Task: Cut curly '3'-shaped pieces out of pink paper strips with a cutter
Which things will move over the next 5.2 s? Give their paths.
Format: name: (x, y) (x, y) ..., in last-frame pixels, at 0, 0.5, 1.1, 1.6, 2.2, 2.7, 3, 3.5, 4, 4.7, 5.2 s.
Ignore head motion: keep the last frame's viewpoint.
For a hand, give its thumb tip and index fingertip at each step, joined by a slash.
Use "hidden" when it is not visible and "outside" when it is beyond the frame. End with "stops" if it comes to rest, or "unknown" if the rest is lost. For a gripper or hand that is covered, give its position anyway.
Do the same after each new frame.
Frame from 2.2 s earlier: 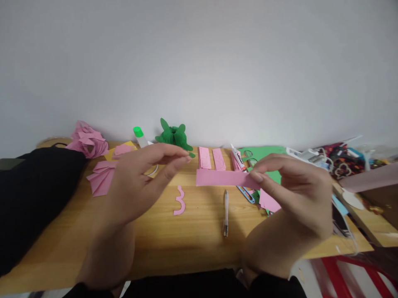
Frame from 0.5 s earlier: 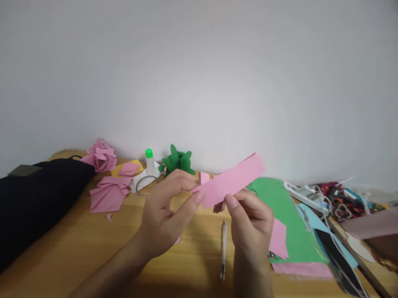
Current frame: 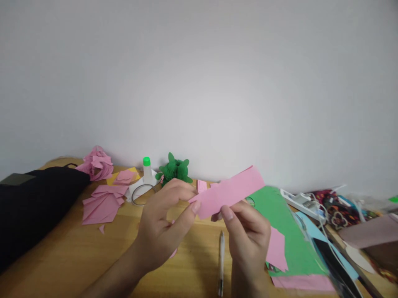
folded pink paper strip: (227, 192) (195, 204) (189, 277) (187, 269) stops
pink 3-shaped paper template: (172, 239) (172, 239) (172, 239) (172, 239) (172, 239) (172, 239) (172, 239) (164, 236) (202, 233) (189, 262) (188, 264)
white translucent pen: (221, 263) (221, 263) (221, 260) (211, 255) (175, 237) (194, 235) (181, 243) (174, 234) (221, 244) (201, 270) (199, 271)
left hand: (195, 201)/(201, 211) (193, 196)/(202, 201) outside outside/(189, 296) outside outside/(180, 276) outside/(173, 271) outside/(172, 274) outside/(182, 284) (180, 254)/(182, 250) (180, 259)/(182, 251)
right hand: (221, 207)/(215, 219) (243, 186)/(215, 204) (221, 247)/(223, 237) (215, 242)/(208, 230) (171, 234)/(177, 223) (186, 223)/(186, 221) (170, 235)/(172, 229) (162, 233)/(168, 221) (202, 225)/(212, 215) (191, 254)/(196, 246) (190, 252)/(196, 245)

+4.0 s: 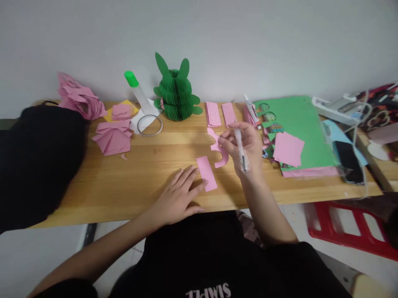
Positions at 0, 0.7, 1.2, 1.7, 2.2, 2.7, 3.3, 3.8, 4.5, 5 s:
pink 3-shaped paper template: (218, 147) (208, 172) stops
white translucent pen: (241, 150) (219, 175) (218, 176) (218, 175) (218, 175) (217, 174) (217, 173) (217, 174) (217, 174) (228, 190)
left hand: (203, 209)/(204, 183) (199, 166)/(200, 164) stops
right hand: (218, 138)/(229, 128) (209, 165)/(213, 159) (208, 165)/(212, 159) (208, 164)/(212, 159) (207, 164)/(212, 158) (207, 164)/(212, 159) (206, 164)/(212, 159) (207, 163)/(212, 158) (206, 163)/(211, 158) (216, 180)/(210, 173)

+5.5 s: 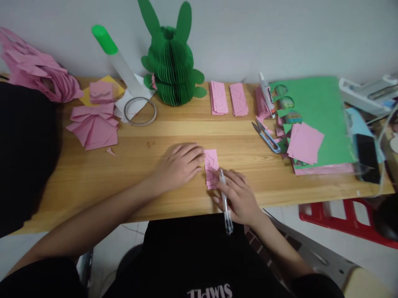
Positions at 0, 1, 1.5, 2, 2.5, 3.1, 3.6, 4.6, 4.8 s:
white translucent pen: (225, 201) (224, 200) (224, 200) (226, 205) (225, 204) (226, 205) (226, 203) (235, 170) (231, 176)
left hand: (201, 167)/(205, 159) (201, 166)/(205, 157) (200, 166)/(205, 157) (201, 166)/(206, 157) (201, 166)/(205, 157) (201, 181)/(209, 172) (203, 188)/(211, 173) (205, 189)/(209, 175) (205, 188)/(208, 175)
right hand: (215, 196)/(208, 182) (213, 197)/(209, 182) (213, 196)/(209, 181) (215, 203)/(208, 191) (215, 200)/(207, 188) (214, 199)/(206, 183) (213, 194)/(206, 181) (216, 163)/(213, 159) (214, 165)/(211, 161)

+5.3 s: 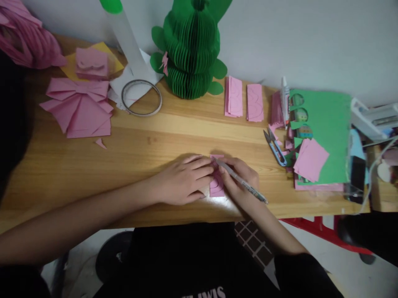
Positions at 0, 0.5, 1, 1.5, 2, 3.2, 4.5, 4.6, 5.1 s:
white translucent pen: (241, 180) (246, 169) (245, 166) (246, 164) (246, 166) (252, 176) (255, 188) stops
right hand: (220, 167)/(216, 161) (220, 163)/(216, 159) (222, 160)/(217, 157) (223, 160)/(218, 157) (223, 161)/(217, 158) (227, 168)/(224, 167) (231, 176)/(225, 174) stops

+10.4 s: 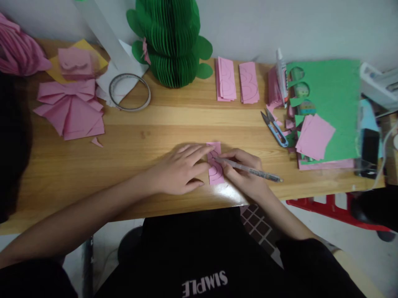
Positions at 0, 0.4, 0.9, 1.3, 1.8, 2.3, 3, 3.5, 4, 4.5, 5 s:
white translucent pen: (249, 170) (249, 170) (246, 168) (246, 168) (248, 167) (252, 167) (249, 168) (245, 161) (244, 160) (243, 163) (266, 169)
right hand: (223, 163)/(218, 161) (222, 162)/(218, 162) (218, 164)/(214, 162) (218, 164)/(214, 161) (219, 163)/(216, 162) (222, 161)/(219, 161) (222, 161)/(218, 160) (216, 157)/(212, 153) (216, 156)/(211, 153) (215, 157)/(213, 154) (235, 159)/(233, 159)

